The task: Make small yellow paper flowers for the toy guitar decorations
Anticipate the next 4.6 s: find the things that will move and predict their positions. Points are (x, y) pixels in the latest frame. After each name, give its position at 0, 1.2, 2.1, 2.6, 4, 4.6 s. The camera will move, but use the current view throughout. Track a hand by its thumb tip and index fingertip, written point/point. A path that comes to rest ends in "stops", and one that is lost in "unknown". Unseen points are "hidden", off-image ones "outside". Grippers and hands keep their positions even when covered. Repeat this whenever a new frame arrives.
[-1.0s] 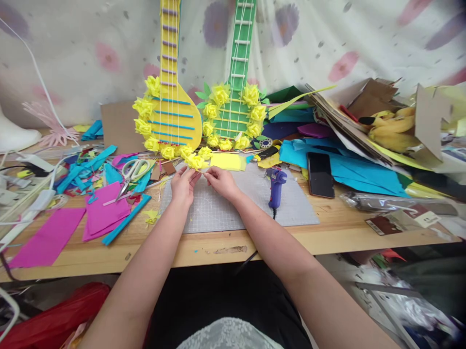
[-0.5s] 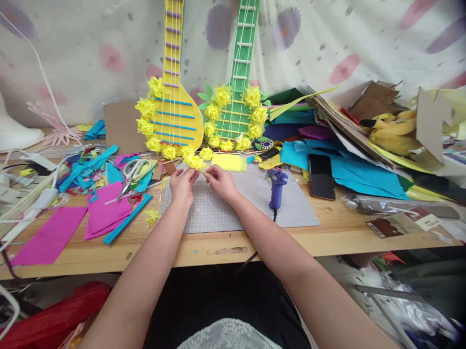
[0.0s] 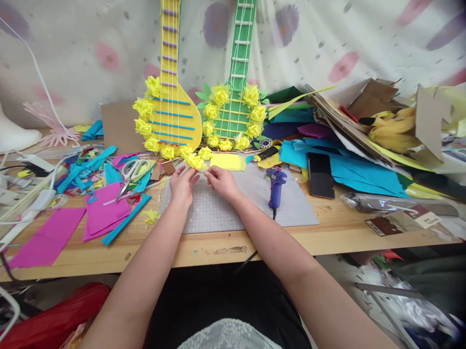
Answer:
yellow paper flower: (197, 163) (194, 165) (195, 163) (195, 164) (194, 163) (179, 160)
left hand: (194, 170)/(184, 167) (191, 170)/(177, 172) (197, 171)/(180, 170) (196, 172)/(178, 172) (195, 172)/(181, 172) (183, 168)/(176, 167)

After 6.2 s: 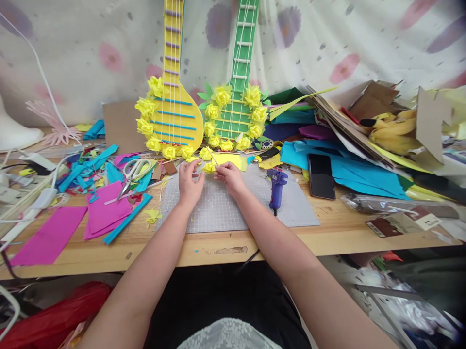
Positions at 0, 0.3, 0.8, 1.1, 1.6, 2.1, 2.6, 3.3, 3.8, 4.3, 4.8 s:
thin wooden stick: (213, 160) (213, 160) (212, 162) (212, 162) (212, 163) (207, 163) (205, 161) (209, 157) (205, 159) (206, 159) (204, 166)

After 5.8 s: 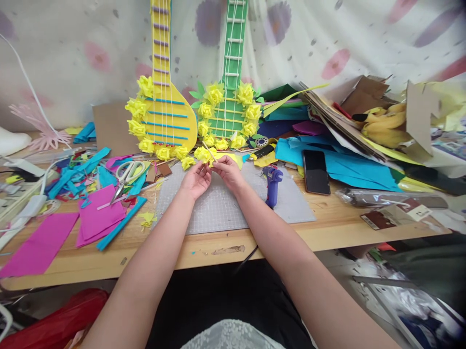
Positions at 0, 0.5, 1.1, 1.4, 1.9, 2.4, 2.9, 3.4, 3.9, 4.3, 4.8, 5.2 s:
thin wooden stick: (210, 152) (208, 156) (212, 155) (211, 154) (213, 154) (212, 154) (212, 155) (201, 167) stops
left hand: (202, 162)/(205, 162) (201, 167)/(200, 166) (205, 169)/(205, 167) (204, 168)/(202, 165) (204, 169)/(204, 166) (201, 166)/(201, 165) (201, 165)/(200, 164) (198, 164)/(197, 163) (202, 165)/(202, 161) (201, 163)/(198, 164) stops
right hand: (214, 163)/(221, 163) (212, 167)/(220, 166) (216, 164)/(223, 165) (214, 164)/(221, 164) (216, 163)/(222, 163) (214, 164)/(221, 164) (215, 164)/(221, 164) (210, 171)/(209, 172) stops

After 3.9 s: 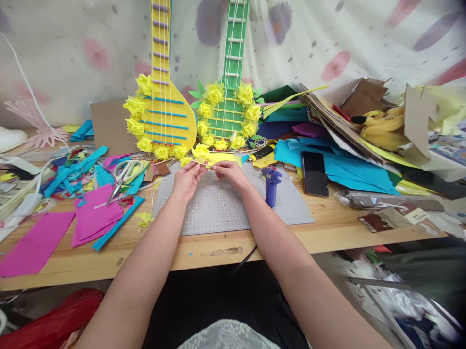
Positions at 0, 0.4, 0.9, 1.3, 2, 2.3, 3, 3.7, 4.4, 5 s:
yellow paper flower: (200, 154) (198, 154) (196, 156) (196, 157) (198, 157) (197, 159) (195, 160) stops
left hand: (201, 165)/(201, 162) (200, 163)/(197, 165) (197, 163)/(194, 163) (197, 166)/(195, 163) (196, 164)/(195, 164) (195, 164)/(195, 165) (195, 163)/(194, 166) (193, 160)/(192, 168) (191, 162)/(179, 163) (192, 161)/(182, 164)
right hand: (213, 168)/(214, 172) (210, 170)/(211, 174) (208, 171)/(212, 171) (208, 169)/(211, 173) (206, 167)/(210, 174) (204, 169)/(210, 173) (200, 172)/(206, 176) (203, 170)/(205, 175) (204, 168)/(206, 175) (204, 171)/(206, 180)

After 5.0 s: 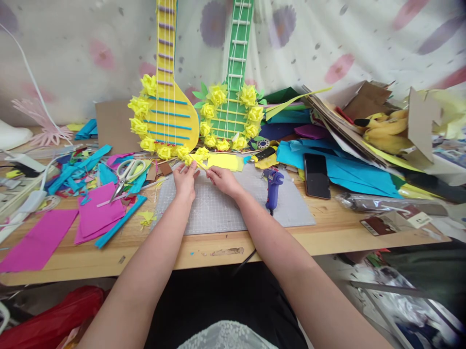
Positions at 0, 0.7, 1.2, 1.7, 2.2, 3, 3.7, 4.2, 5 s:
yellow paper flower: (195, 161) (198, 160) (197, 161) (197, 161) (193, 161) (170, 159) (202, 165) (204, 164) (207, 162)
thin wooden stick: (202, 168) (204, 168) (203, 168) (203, 167) (203, 168) (188, 163) (216, 155) stops
left hand: (195, 161)/(185, 164) (198, 160)/(193, 164) (199, 162)/(192, 163) (197, 157)/(195, 162) (199, 161)/(194, 160) (179, 156)/(176, 154) (200, 161)/(202, 160) (197, 158)/(210, 163) (202, 171)/(198, 161)
right hand: (207, 171)/(208, 180) (207, 171)/(207, 178) (207, 171)/(207, 179) (206, 170)/(206, 178) (208, 170)/(208, 178) (211, 170)/(216, 172) (215, 160)/(215, 164) stops

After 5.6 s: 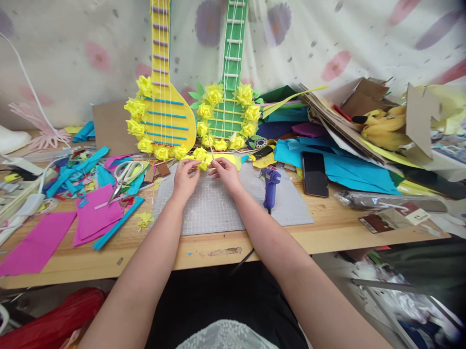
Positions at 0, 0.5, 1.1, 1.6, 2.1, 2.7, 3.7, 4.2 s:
yellow paper flower: (205, 162) (204, 164) (202, 173) (203, 171) (203, 161) stops
left hand: (199, 171)/(202, 163) (198, 169)/(199, 166) (196, 174)/(201, 168) (203, 181)/(200, 162) (202, 172)/(197, 165) (202, 172)/(198, 166) (201, 173)/(198, 158) (202, 164)/(205, 168)
right hand: (211, 160)/(211, 165) (211, 167)/(207, 165) (211, 173)/(209, 165) (213, 177)/(210, 167) (209, 170)/(212, 159) (209, 170)/(211, 160) (208, 170)/(207, 162) (211, 168)/(205, 160)

